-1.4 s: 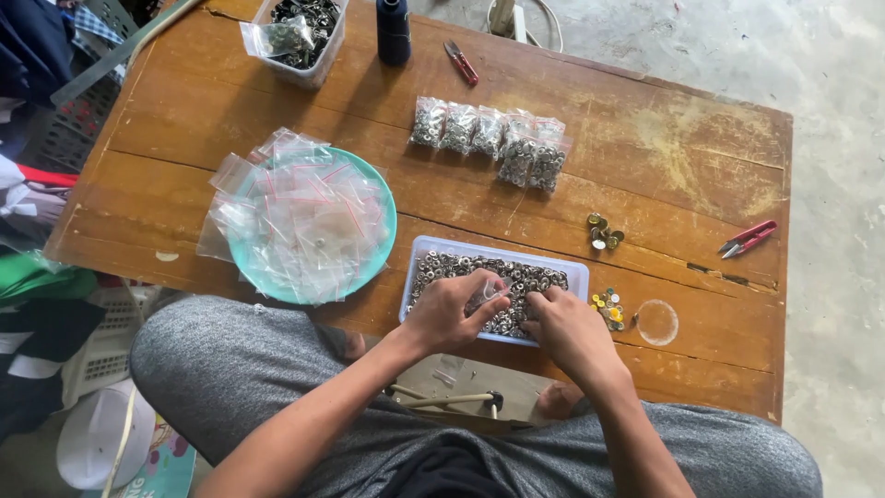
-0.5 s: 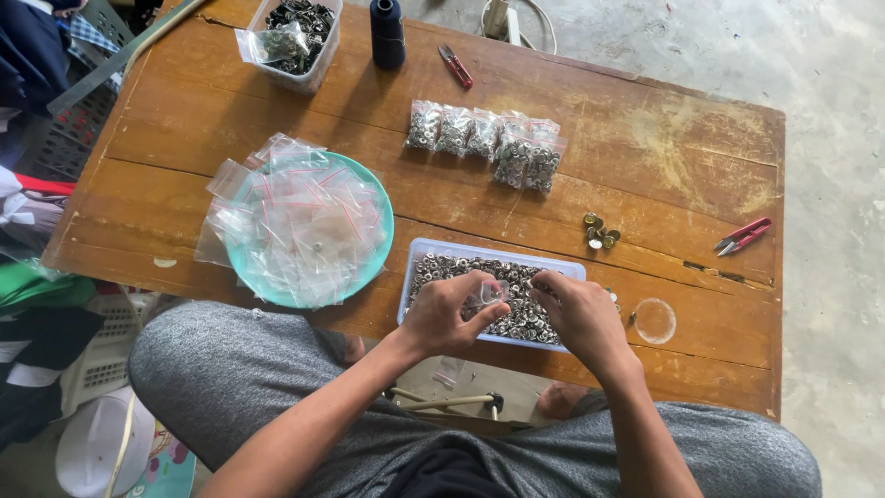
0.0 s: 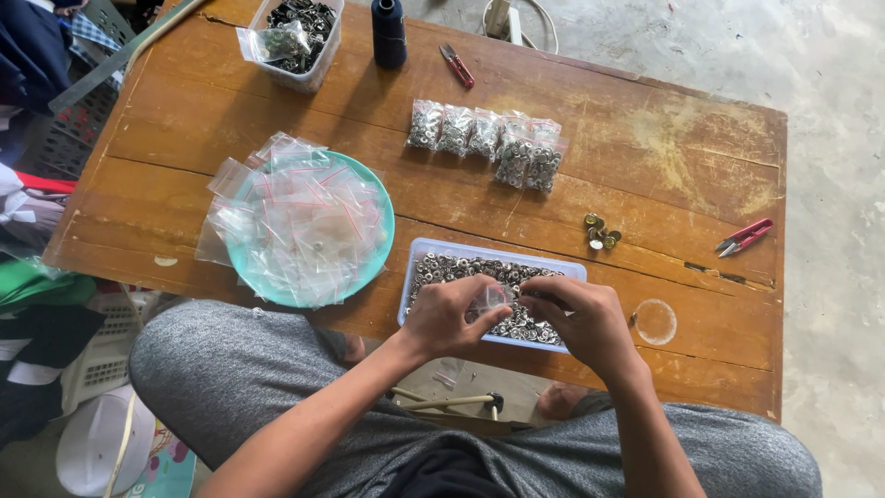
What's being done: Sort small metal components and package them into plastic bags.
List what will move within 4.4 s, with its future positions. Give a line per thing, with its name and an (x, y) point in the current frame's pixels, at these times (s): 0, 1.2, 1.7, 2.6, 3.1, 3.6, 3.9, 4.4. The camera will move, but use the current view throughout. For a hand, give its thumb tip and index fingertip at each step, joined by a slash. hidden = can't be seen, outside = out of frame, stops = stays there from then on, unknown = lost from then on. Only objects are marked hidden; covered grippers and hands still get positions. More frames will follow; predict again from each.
small clear zip bag of metal parts: (487, 300) (470, 273) (476, 276) (480, 281) (474, 275) (480, 277) (485, 278) (492, 284)
left hand: (508, 310)/(498, 293) (490, 287)/(488, 255) (503, 289)/(493, 268) (507, 291)/(494, 283) (498, 276)/(488, 277) (503, 283)/(497, 269) (501, 284)/(501, 268) (505, 294)/(505, 269)
right hand: (530, 299)/(520, 285) (508, 299)/(505, 278) (516, 307)/(511, 306) (508, 320)/(509, 274) (507, 296)/(496, 270) (538, 292)/(528, 275) (522, 297)/(512, 284) (522, 289)/(514, 277)

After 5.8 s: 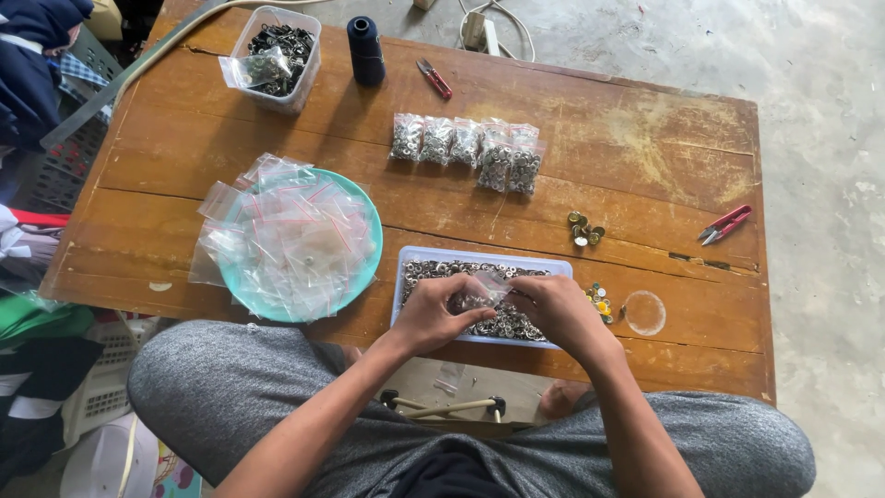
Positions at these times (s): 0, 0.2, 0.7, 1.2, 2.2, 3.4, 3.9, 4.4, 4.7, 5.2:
small clear zip bag of metal parts: (484, 290) (480, 290) (482, 296) (478, 292) (465, 282) (469, 287) (473, 298) (478, 301) (467, 282) (464, 276)
left hand: (494, 314)/(486, 301) (501, 310)/(491, 290) (494, 304)/(490, 294) (496, 309)/(489, 295) (484, 298)/(477, 279) (494, 300)/(485, 288) (495, 317)/(481, 297) (493, 318)/(483, 298) (488, 308)/(472, 285) (487, 290)/(480, 268)
right hand: (511, 298)/(507, 295) (511, 293)/(503, 287) (510, 295)/(499, 280) (525, 281)/(509, 268) (519, 313)/(514, 303) (515, 285)/(505, 270) (518, 287)/(507, 273) (515, 288)/(499, 275) (524, 298)/(509, 282) (499, 312)/(491, 294)

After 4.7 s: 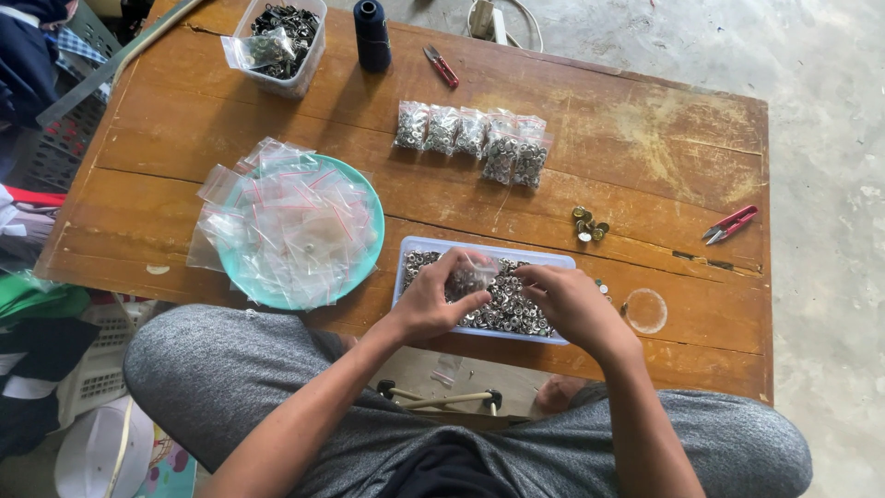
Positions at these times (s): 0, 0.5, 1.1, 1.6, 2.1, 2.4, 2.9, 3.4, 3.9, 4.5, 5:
left hand: (492, 302)/(477, 278) (492, 284)/(485, 261) (489, 289)/(475, 281) (486, 279)/(482, 264) (493, 301)/(482, 285) (493, 302)/(482, 282) (493, 301)/(485, 268) (484, 281)/(478, 262) (496, 305)/(488, 276) (495, 296)/(490, 282) (496, 297)/(491, 281)
right hand: (528, 292)/(513, 276) (501, 305)/(495, 288) (510, 306)/(510, 278) (515, 299)/(500, 279) (512, 287)/(496, 269) (514, 283)/(500, 271) (525, 290)/(517, 268) (514, 300)/(506, 287) (515, 290)/(505, 281) (513, 274)/(500, 264) (507, 279)/(487, 267)

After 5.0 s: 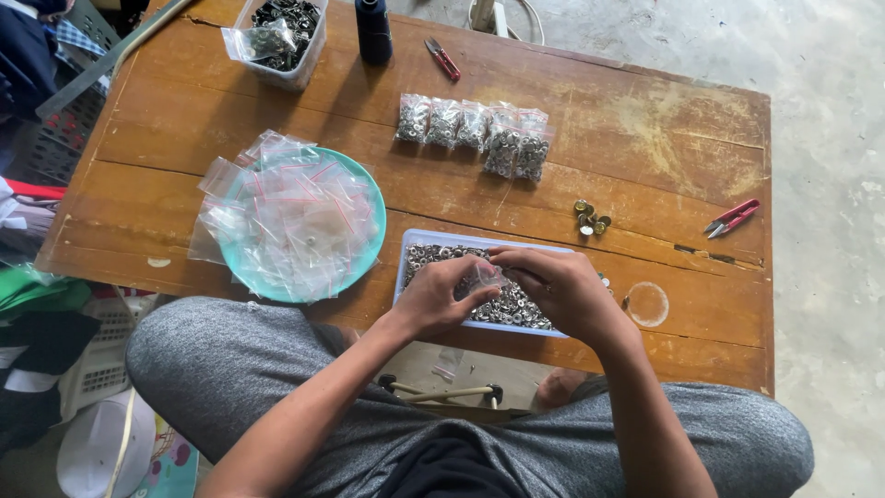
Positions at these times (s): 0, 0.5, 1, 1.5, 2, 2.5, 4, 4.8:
right hand: (510, 273)/(490, 260) (533, 256)/(513, 241) (490, 304)/(490, 277) (510, 289)/(502, 278) (511, 284)/(501, 276) (515, 280)/(505, 269) (518, 281)/(503, 263) (497, 310)/(489, 288)

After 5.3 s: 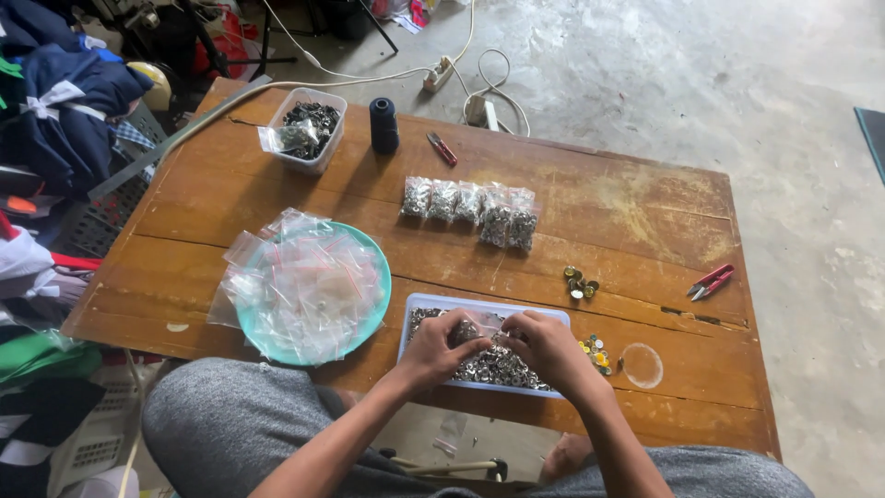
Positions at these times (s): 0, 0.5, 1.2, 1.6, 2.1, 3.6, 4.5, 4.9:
small clear zip bag of metal parts: (473, 329) (479, 333) (484, 342) (483, 343) (478, 330) (489, 340) (479, 330) (482, 328)
left hand: (495, 341)/(477, 338) (497, 346)/(486, 338) (505, 356)/(495, 339) (501, 359)/(494, 342) (494, 348)/(492, 322) (504, 356)/(496, 339) (501, 339)/(489, 324) (495, 344)/(494, 321)
right hand: (507, 342)/(502, 330) (515, 336)/(504, 325) (513, 342)/(499, 328) (511, 344)/(496, 325) (525, 342)/(512, 332) (520, 334)/(504, 315) (496, 345)/(495, 341) (519, 326)/(506, 310)

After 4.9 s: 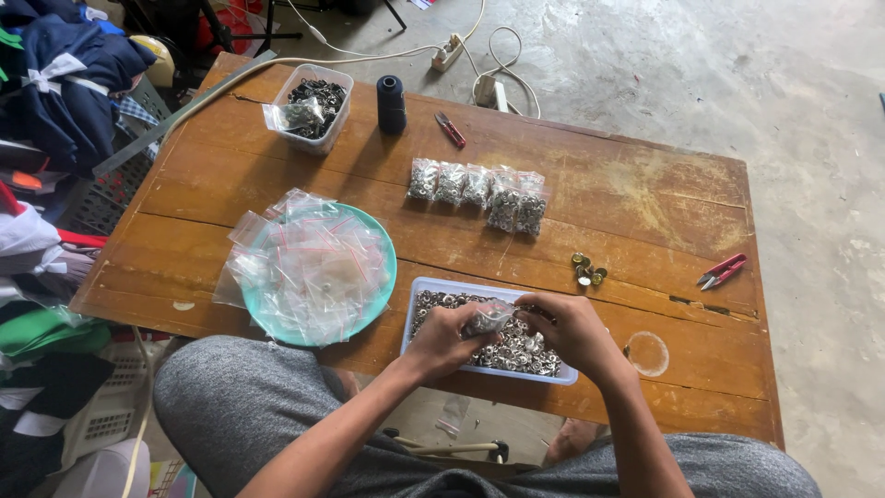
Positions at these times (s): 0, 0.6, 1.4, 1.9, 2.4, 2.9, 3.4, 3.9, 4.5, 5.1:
small clear zip bag of metal parts: (488, 318) (494, 331) (480, 311) (477, 308) (471, 305) (480, 311) (487, 313) (487, 310) (478, 304) (476, 296)
left hand: (501, 335)/(500, 311) (505, 344)/(501, 330) (502, 320)/(494, 313) (497, 320)/(487, 298) (499, 318)/(485, 300) (502, 319)/(495, 307) (504, 329)/(499, 311) (503, 328)/(495, 313) (496, 315)/(495, 294) (504, 314)/(497, 296)
right hand: (525, 317)/(513, 300) (522, 327)/(508, 307) (533, 326)/(520, 321) (495, 350)/(486, 329) (507, 326)/(501, 321) (530, 300)/(518, 289) (519, 303)/(506, 286) (528, 301)/(514, 290) (488, 344)/(491, 324) (488, 344)/(488, 315)

